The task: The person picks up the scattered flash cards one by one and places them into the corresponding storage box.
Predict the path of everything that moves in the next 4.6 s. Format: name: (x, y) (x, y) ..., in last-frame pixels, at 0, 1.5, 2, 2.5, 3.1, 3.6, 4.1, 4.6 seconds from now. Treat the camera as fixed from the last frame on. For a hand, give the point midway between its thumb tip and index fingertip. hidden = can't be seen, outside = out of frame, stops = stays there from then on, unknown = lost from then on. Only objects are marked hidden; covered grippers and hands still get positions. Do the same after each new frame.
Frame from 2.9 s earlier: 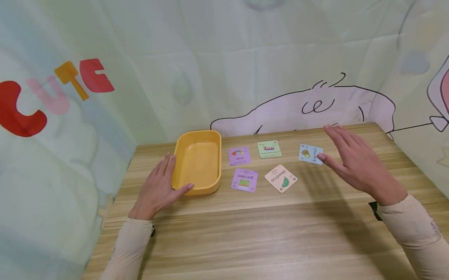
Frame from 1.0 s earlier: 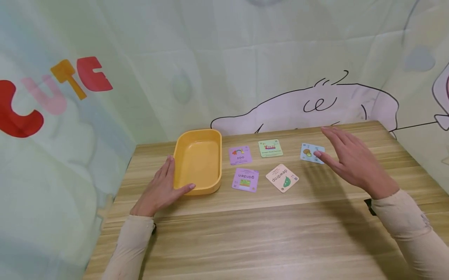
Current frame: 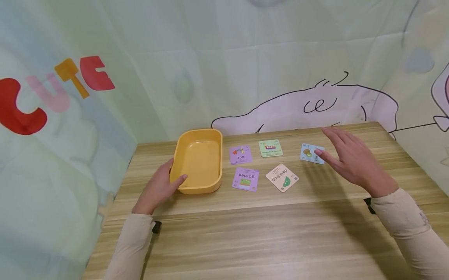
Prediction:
left hand: (176, 166) (167, 165) stops
right hand: (309, 141) (307, 143) (308, 145) (307, 147) (305, 148) (303, 150) stops

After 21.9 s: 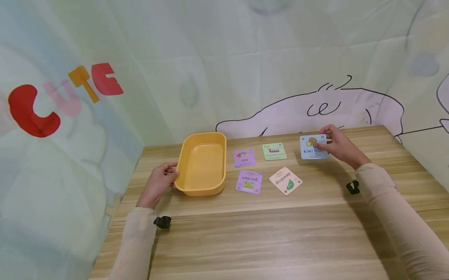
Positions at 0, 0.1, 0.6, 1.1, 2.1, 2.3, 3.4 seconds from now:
blue kiwi fruit flash card: (314, 146) (314, 146) (310, 145) (308, 144) (301, 143) (300, 143) (292, 142)
right hand: (307, 139) (306, 139) (304, 138) (302, 137) (296, 136) (294, 136) (282, 136)

